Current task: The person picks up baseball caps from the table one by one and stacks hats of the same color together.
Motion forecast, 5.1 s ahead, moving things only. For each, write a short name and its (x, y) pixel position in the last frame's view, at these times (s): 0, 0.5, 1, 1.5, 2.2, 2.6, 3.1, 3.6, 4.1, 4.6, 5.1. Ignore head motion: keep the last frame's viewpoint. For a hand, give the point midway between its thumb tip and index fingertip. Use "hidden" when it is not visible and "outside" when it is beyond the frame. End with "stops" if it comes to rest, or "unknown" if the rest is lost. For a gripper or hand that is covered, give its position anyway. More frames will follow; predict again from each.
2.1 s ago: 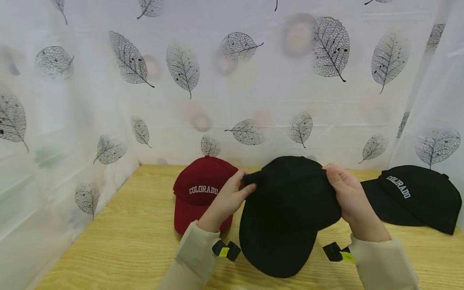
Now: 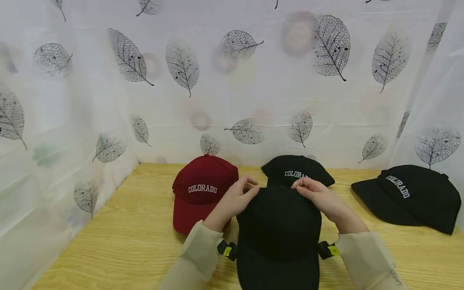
plain black baseball cap: (279, 237) (277, 240) (278, 242) (279, 241) (279, 241) (280, 225) (284, 203) (288, 200) (287, 214) (287, 220) hidden
black COLORADO baseball cap: (297, 173) (297, 173) (297, 173) (295, 180) (299, 177) (309, 166) (311, 152) (303, 156) (287, 174) (287, 179) (285, 192)
left hand: (259, 187) (260, 197) (260, 221) (263, 278) (272, 289) (271, 259) (275, 229) (278, 226) (278, 226) (278, 224) (261, 227)
right hand: (294, 190) (294, 195) (305, 197) (297, 207) (309, 192) (328, 185) (331, 176) (326, 180) (303, 193) (294, 200) (292, 214)

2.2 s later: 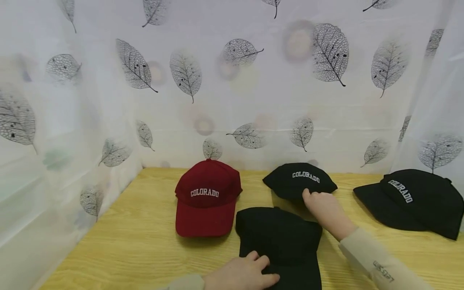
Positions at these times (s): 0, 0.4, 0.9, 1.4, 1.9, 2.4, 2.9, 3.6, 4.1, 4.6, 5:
plain black baseball cap: (280, 245) (282, 229) (285, 207) (289, 204) (289, 219) (288, 224) hidden hidden hidden hidden hidden
black COLORADO baseball cap: (299, 181) (308, 170) (310, 157) (302, 160) (286, 178) (287, 183) (285, 195) (286, 201) stops
left hand: outside (272, 263) (276, 234) (280, 230) (280, 230) (280, 228) (262, 231) (264, 211) (253, 175) (260, 176) (256, 178)
right hand: (310, 196) (328, 189) (331, 180) (326, 184) (303, 197) (295, 204) (294, 218) (297, 213) (320, 182) (307, 177) (313, 183)

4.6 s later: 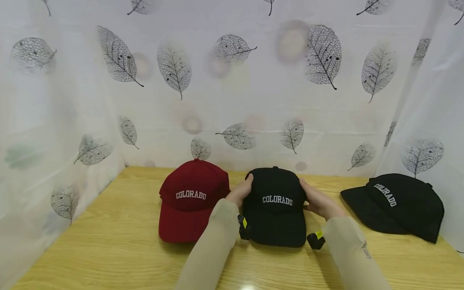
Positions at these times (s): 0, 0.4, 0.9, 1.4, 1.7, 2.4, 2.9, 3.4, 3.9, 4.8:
black COLORADO baseball cap: (395, 206) (395, 206) (395, 206) (395, 206) (395, 206) (397, 205) (396, 207) (359, 189) (347, 167) (282, 174)
left hand: (249, 178) (245, 180) (250, 204) (252, 211) (255, 213) (258, 208) (258, 210) (259, 210) (259, 210) (253, 205)
right hand: (297, 180) (302, 186) (300, 217) (299, 226) (331, 214) (358, 213) (361, 212) (371, 194) (390, 177) (321, 182)

